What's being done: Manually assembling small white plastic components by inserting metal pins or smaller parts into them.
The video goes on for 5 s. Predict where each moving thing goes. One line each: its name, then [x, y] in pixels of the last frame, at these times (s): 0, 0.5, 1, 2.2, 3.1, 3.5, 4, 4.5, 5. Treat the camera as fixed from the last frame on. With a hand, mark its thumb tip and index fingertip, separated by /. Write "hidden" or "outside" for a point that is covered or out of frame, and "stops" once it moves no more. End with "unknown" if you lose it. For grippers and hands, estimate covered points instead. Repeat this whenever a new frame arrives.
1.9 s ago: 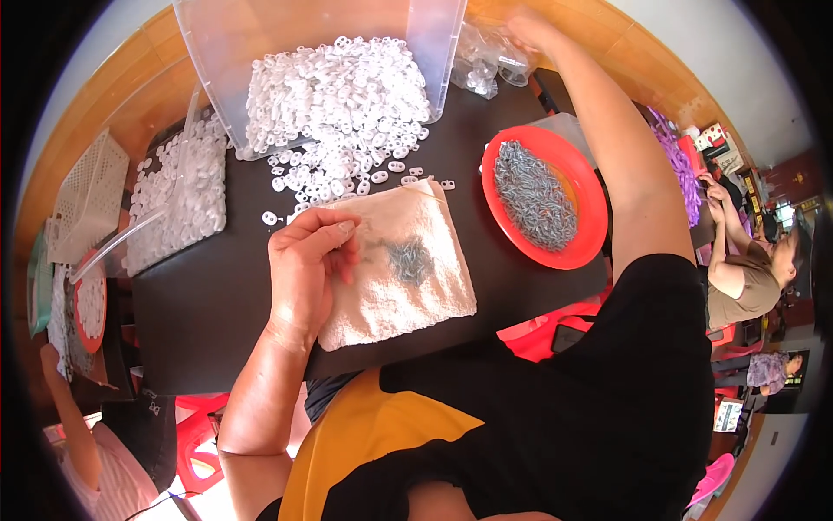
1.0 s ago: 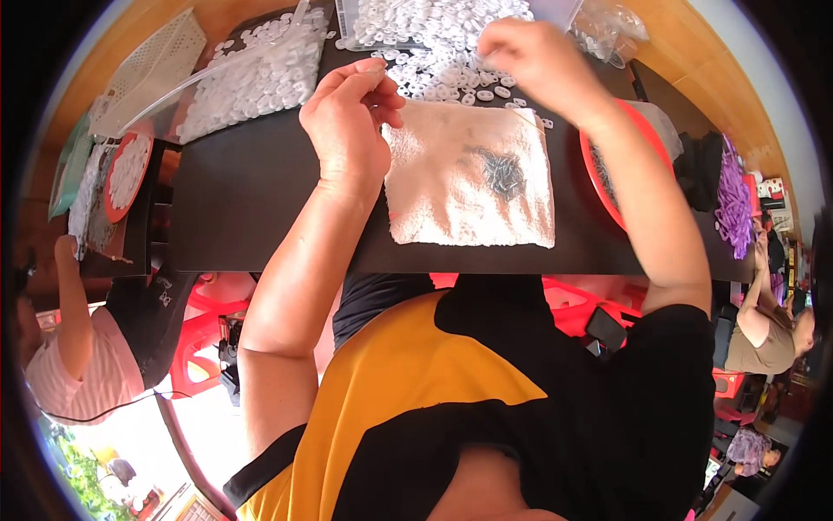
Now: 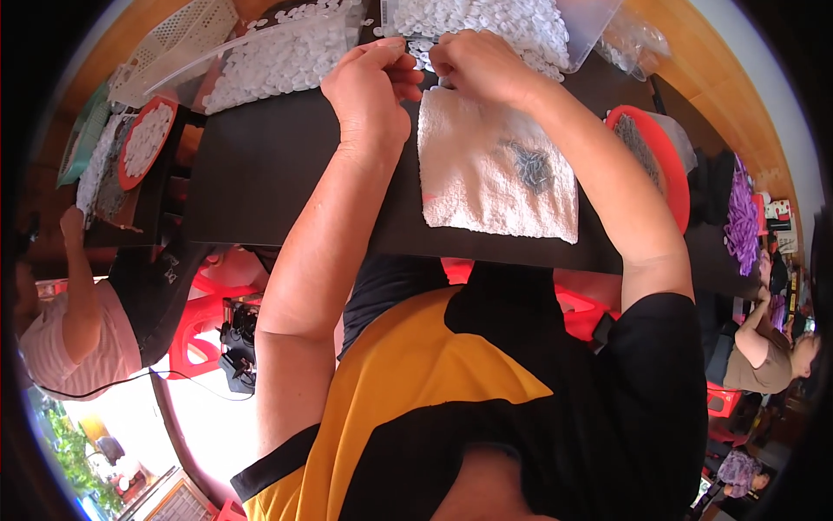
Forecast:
small white oval plastic piece: hidden [487, 87] [493, 104] [492, 118] [501, 120] [514, 119] [496, 91] [496, 99] [494, 103]
left hand: [395, 47]/[403, 43] [480, 85]/[479, 94] [485, 109]/[481, 106] [492, 111]/[487, 108] [486, 92]/[492, 103] [499, 84]/[506, 94] [472, 114]/[478, 111] [493, 101]/[493, 106] [493, 101]/[492, 108]
right hand: [456, 71]/[447, 67] [502, 86]/[496, 83] [513, 122]/[506, 117] [524, 106]/[522, 98] [515, 100]/[512, 92] [535, 93]/[533, 85] [510, 99]/[504, 101] [506, 94]/[505, 99] [514, 105]/[514, 102]

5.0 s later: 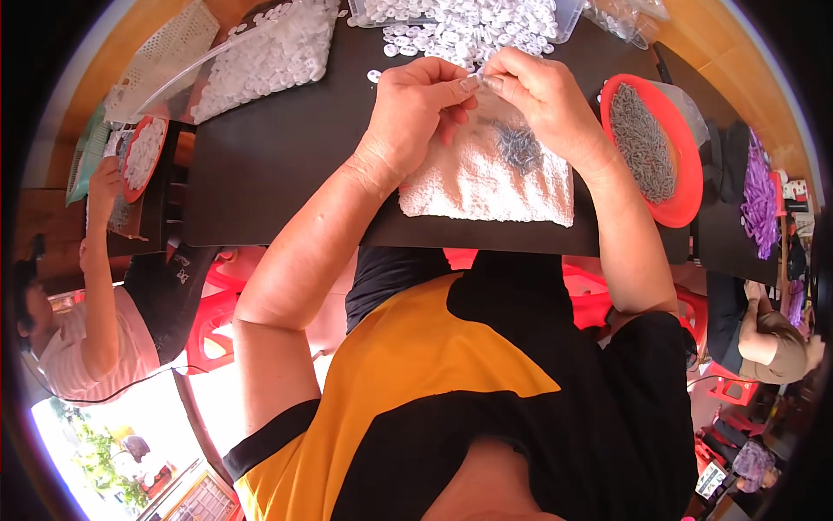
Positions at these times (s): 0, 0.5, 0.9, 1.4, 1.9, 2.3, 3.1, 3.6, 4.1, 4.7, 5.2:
left hand: [472, 80]/[472, 87] [474, 82]/[474, 87] [473, 83]/[473, 89] [475, 85]/[472, 91] [466, 89]/[466, 94] [469, 85]/[466, 90] [471, 90]/[470, 95] [471, 89]/[469, 98] [471, 94]/[470, 100] [480, 96]/[478, 97] [496, 108]/[492, 106]
right hand: [495, 83]/[495, 79] [496, 80]/[498, 76] [496, 79]/[498, 76] [497, 81]/[496, 77] [485, 85]/[480, 84] [502, 85]/[488, 78] [496, 96]/[483, 90] [498, 96]/[487, 89] [493, 99]/[482, 94] [509, 81]/[489, 72] [391, 75]/[398, 60]

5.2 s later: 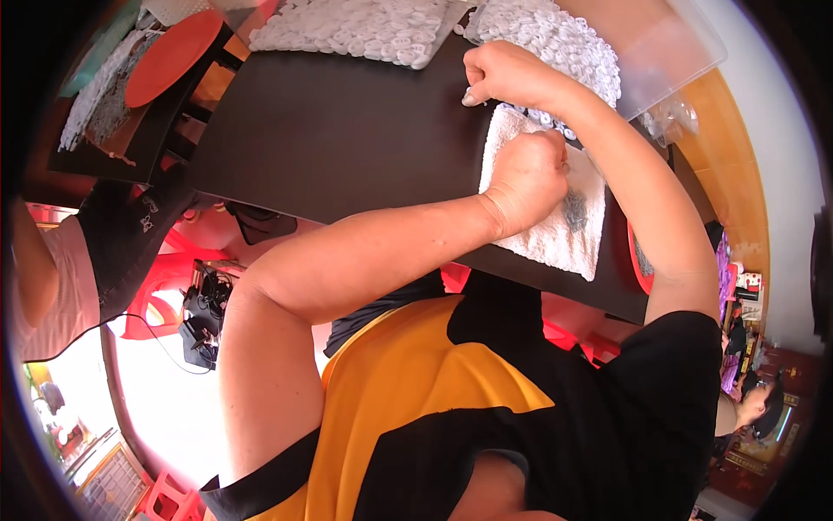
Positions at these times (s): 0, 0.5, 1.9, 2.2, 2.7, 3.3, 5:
small white oval plastic piece: [485, 88] [494, 81] [586, 138] [581, 135] [586, 136] [584, 141] [587, 159]
left hand: [561, 168]/[556, 164] [557, 160]/[553, 158] [555, 133]/[551, 138] [555, 133]/[549, 134] [561, 136]/[554, 135] [563, 146]/[560, 139] [576, 178]/[577, 143]
right hand: [474, 97]/[486, 86] [495, 71]/[494, 70] [585, 132]/[577, 125] [581, 131]/[572, 122] [584, 133]/[577, 123] [584, 138]/[579, 128] [588, 146]/[581, 155]

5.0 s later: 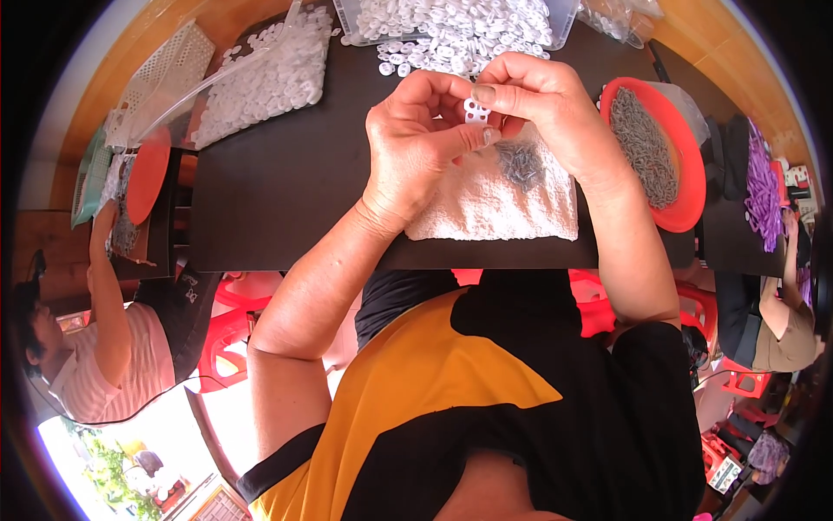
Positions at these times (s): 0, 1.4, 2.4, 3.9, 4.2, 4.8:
small white oval plastic piece: [472, 107] [473, 127] [478, 131] [466, 100] [466, 107] [469, 92]
left hand: [492, 130]/[474, 92] [496, 157]/[477, 126] [493, 151]/[473, 125] [461, 103]/[467, 106] [460, 111]/[464, 116] [457, 99]/[459, 106]
right hand: [480, 90]/[486, 102] [485, 116]/[482, 137] [486, 116]/[487, 138] [472, 92]/[471, 96] [476, 101]/[475, 107] [491, 93]/[489, 86]

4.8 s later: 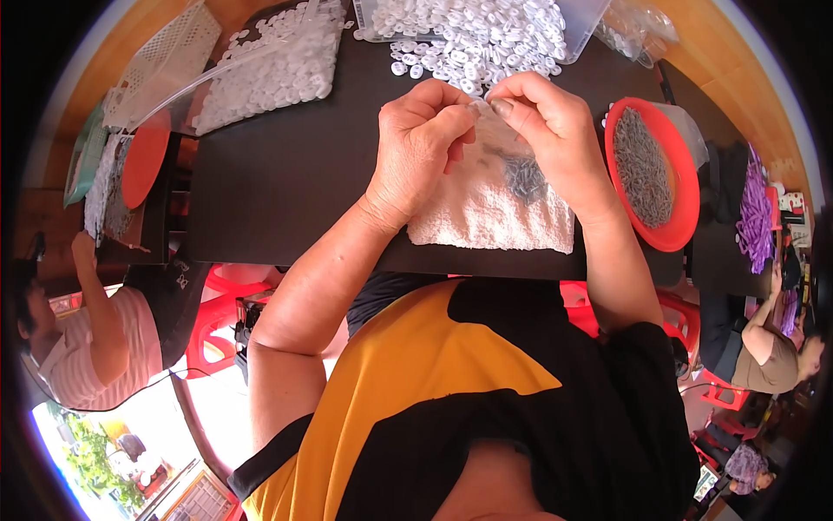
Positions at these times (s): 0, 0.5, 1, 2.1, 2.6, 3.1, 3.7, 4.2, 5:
small white oval plastic piece: [483, 103] [487, 106] [485, 115] [494, 97] [495, 93] [492, 95] [493, 103] [490, 110] [488, 127]
right hand: [504, 106]/[503, 99] [502, 107]/[502, 102] [503, 117]/[497, 113] [501, 106]/[486, 84] [504, 105]/[487, 76] [500, 106]/[486, 78] [507, 111]/[490, 91] [509, 108]/[499, 115] [506, 121]/[496, 135]

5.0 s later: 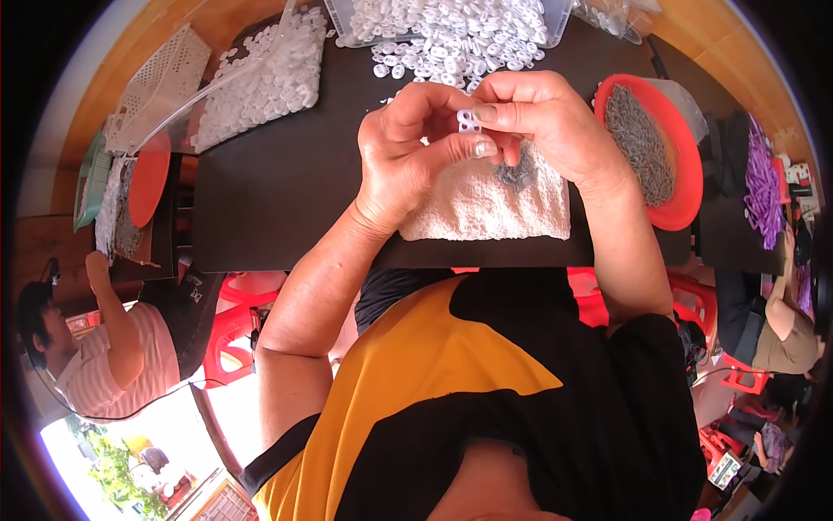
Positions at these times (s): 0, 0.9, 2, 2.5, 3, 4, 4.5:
small white oval plastic piece: [466, 119] [455, 118] [488, 55] hidden hidden hidden hidden
left hand: [485, 144]/[472, 108] [477, 132]/[464, 111] [443, 65]/[442, 67] [457, 73]/[456, 70] [452, 113]/[450, 108] [449, 92]/[449, 87] [438, 80]/[441, 82]
right hand: [483, 110]/[476, 126] [475, 107]/[463, 125] [494, 69]/[480, 54] [479, 69]/[472, 68] [478, 72]/[469, 64] [470, 60]/[473, 54] [482, 76]/[477, 79]

